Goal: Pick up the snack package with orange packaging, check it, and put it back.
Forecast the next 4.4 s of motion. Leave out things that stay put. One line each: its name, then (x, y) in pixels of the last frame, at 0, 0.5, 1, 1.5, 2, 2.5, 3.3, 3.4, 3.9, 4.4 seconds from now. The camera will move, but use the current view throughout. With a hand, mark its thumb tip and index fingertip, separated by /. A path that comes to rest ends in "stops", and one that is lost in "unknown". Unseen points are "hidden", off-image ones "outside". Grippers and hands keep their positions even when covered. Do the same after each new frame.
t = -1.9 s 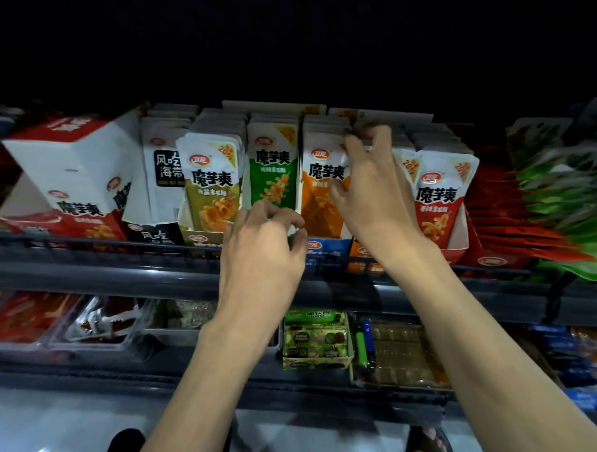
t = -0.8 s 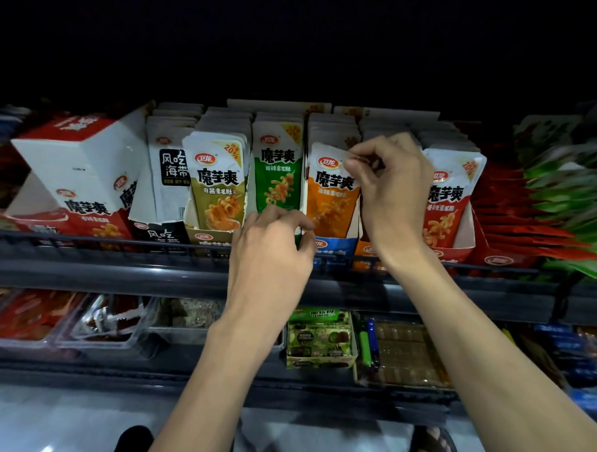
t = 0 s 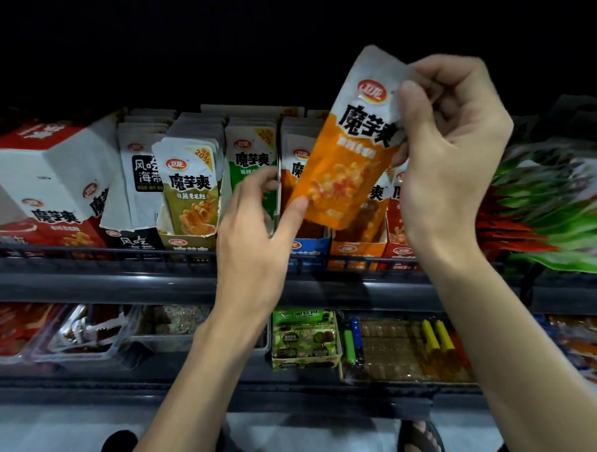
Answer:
orange and white snack packet: (359, 140) (378, 166) (409, 137) (371, 188) (357, 196) (354, 194) (380, 169) stops
orange and white snack packet: (297, 175) (297, 175) (297, 175) (297, 175) (297, 175) (297, 175) (307, 184) (308, 188) (330, 140) (339, 162)
left hand: (299, 196)/(286, 179) (340, 207)/(345, 235) (342, 215)/(341, 214) (342, 235)/(341, 238) (340, 234)/(341, 234) (339, 236)/(342, 236) (276, 221)/(281, 219) (274, 220)/(279, 218) (293, 198)/(278, 182) (317, 212)/(320, 214)
right hand: (405, 88)/(406, 80) (393, 119)/(393, 118) (432, 102)/(431, 97) (378, 172)/(388, 142) (379, 217)/(367, 147) (384, 205)/(367, 140) (315, 173)/(324, 141) (314, 167)/(320, 144) (361, 94)/(355, 105) (374, 109)/(364, 109)

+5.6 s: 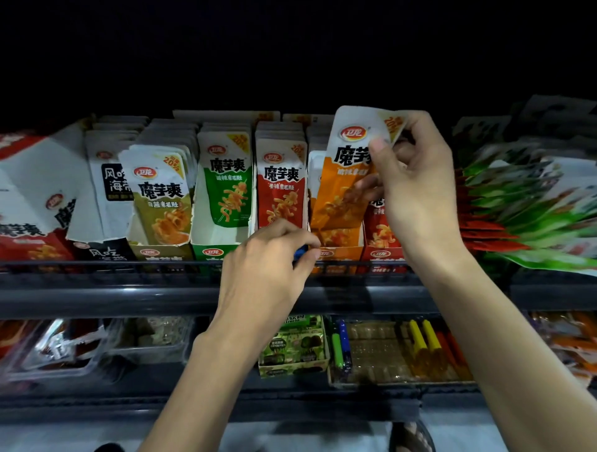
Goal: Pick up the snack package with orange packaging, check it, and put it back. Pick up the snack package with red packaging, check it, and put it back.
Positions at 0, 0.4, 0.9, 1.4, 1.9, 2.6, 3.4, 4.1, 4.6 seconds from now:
orange and white snack packet: (350, 170) (336, 196) (332, 202) (329, 203) (329, 201) (344, 200) stops
red and white snack packet: (282, 185) (282, 185) (282, 185) (282, 185) (282, 185) (282, 185) (262, 195) (290, 150) (330, 174)
left hand: (318, 244)/(320, 242) (316, 245)/(318, 240) (315, 243)/(317, 240) (316, 243)/(319, 243) (317, 244)/(319, 242) (261, 223)/(261, 216) (255, 234)/(257, 236) (272, 205)/(274, 206) (303, 216)/(305, 237)
right hand: (379, 140)/(380, 118) (336, 208)/(350, 142) (343, 236)/(342, 150) (340, 234)/(335, 145) (343, 228)/(337, 140) (289, 184)/(289, 142) (289, 173)/(292, 153) (338, 87)/(336, 90) (362, 111)/(360, 110)

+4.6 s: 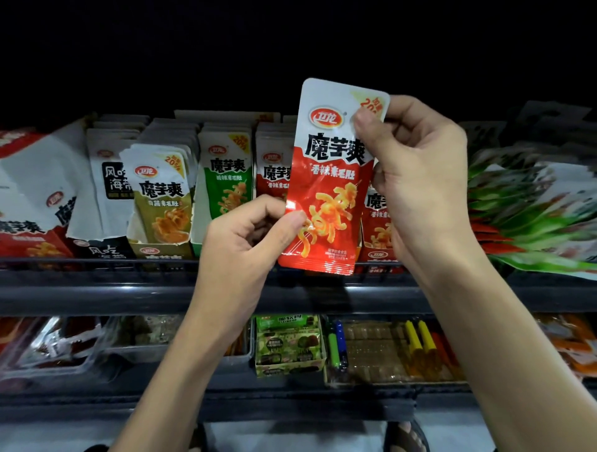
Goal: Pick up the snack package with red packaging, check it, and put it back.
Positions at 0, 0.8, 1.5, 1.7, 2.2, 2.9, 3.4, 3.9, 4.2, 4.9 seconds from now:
red and white snack packet: (331, 177) (392, 163) (390, 206) (386, 208) (381, 208) (386, 200) stops
red and white snack packet: (273, 177) (273, 177) (273, 177) (273, 177) (273, 177) (273, 177) (275, 189) (280, 191) (275, 186) (274, 197)
left hand: (303, 217)/(305, 238) (341, 224)/(340, 218) (363, 259)/(364, 238) (364, 258)/(366, 235) (349, 244)/(356, 230) (258, 240)/(262, 234) (258, 243)/(262, 237) (260, 242)/(260, 233) stops
right hand: (362, 115)/(360, 114) (407, 112)/(416, 105) (389, 187)/(400, 161) (394, 199)/(398, 159) (394, 180)/(399, 145) (288, 163)/(293, 130) (287, 169)/(289, 138) (289, 160)/(287, 150) (290, 154)/(291, 151) (280, 164)/(281, 159)

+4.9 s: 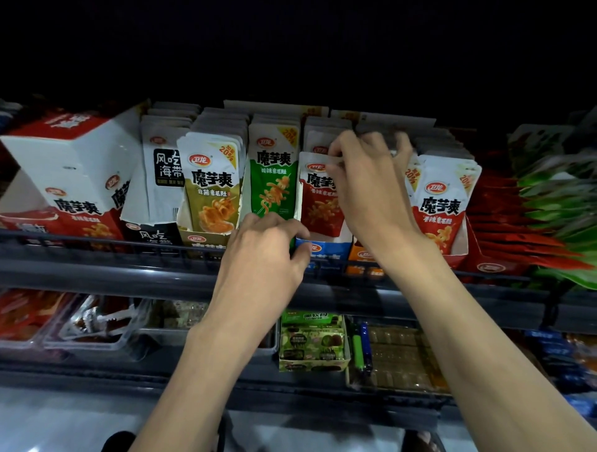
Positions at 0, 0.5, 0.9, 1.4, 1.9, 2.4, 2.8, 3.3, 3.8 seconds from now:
red and white snack packet: (322, 194) (392, 152) (436, 183) (519, 157) (471, 211) (460, 215) stops
red and white snack packet: (318, 144) (318, 144) (318, 144) (318, 144) (318, 144) (318, 144) (318, 144) (318, 144) (324, 189)
left hand: (307, 236)/(306, 228) (325, 196)/(330, 191) (374, 214)/(385, 232) (406, 239)/(405, 223) (408, 265)/(411, 241) (412, 264)/(416, 240) (396, 246)/(404, 230) (316, 231)/(319, 223) (317, 235)/(322, 229)
right hand: (333, 160)/(334, 155) (418, 83)/(426, 82) (441, 119)/(451, 113) (529, 113)/(555, 108) (453, 187)/(464, 165) (448, 203)/(464, 164) (449, 184)/(463, 146) (350, 162)/(353, 120) (337, 175)/(338, 151)

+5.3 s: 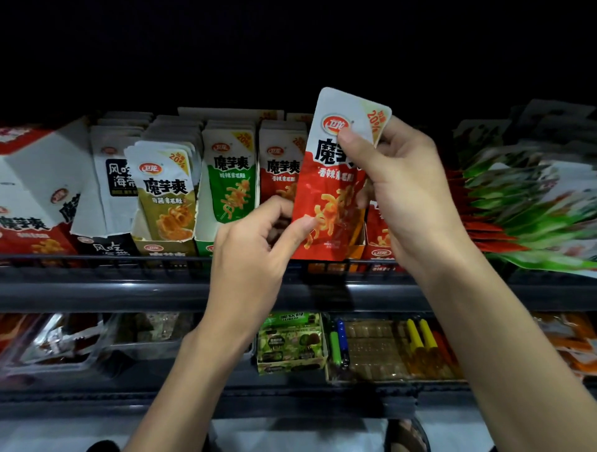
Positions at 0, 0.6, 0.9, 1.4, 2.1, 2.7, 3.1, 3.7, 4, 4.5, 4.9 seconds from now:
red and white snack packet: (336, 175) (441, 158) (399, 197) (390, 208) (403, 204) stops
red and white snack packet: (281, 172) (281, 172) (281, 172) (281, 172) (281, 172) (281, 172) (257, 185) (258, 187) (254, 200) (249, 160) (305, 189)
left hand: (313, 217)/(315, 224) (362, 248)/(367, 230) (367, 256)/(370, 237) (369, 255)/(372, 235) (270, 233)/(275, 221) (270, 241)/(277, 231) (269, 243)/(276, 234) (269, 244)/(275, 235) (270, 243)/(276, 233) (252, 206)/(232, 182) (300, 217)/(299, 225)
right hand: (350, 131)/(344, 119) (469, 127)/(502, 99) (417, 177)/(420, 159) (412, 190)/(413, 161) (308, 168)/(302, 139) (287, 181)/(287, 141) (296, 174)/(295, 141) (298, 149)/(285, 144) (283, 163)/(280, 158) (302, 112)/(298, 110) (338, 129)/(350, 114)

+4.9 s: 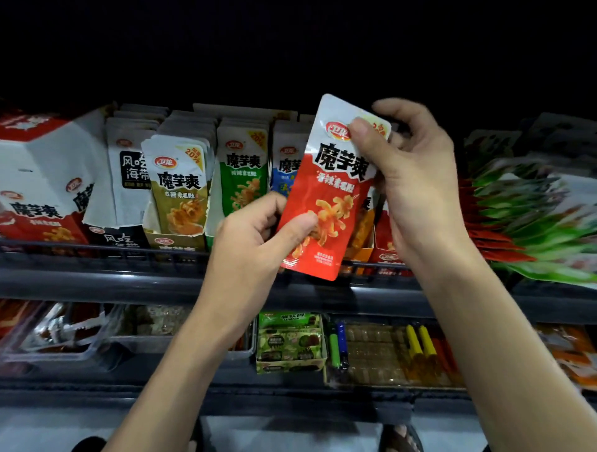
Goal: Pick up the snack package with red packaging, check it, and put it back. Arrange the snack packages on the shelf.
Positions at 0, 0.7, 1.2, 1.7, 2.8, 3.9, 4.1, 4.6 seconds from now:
orange and white snack packet: (365, 222) (365, 222) (365, 222) (365, 222) (365, 222) (365, 222) (352, 206) (342, 207)
red and white snack packet: (332, 188) (450, 166) (405, 212) (404, 215) (407, 216) (430, 191) stops
left hand: (314, 217)/(312, 224) (377, 249)/(373, 228) (375, 264)/(374, 241) (376, 258)/(378, 239) (371, 254)/(380, 240) (325, 237)/(331, 230) (317, 235)/(322, 227) (318, 248)/(326, 234)
right hand: (355, 132)/(368, 118) (463, 148)/(506, 116) (415, 224)/(430, 169) (426, 225)/(431, 170) (406, 254)/(380, 247) (372, 215)/(351, 200) (378, 219)/(369, 153) (378, 220)/(369, 151)

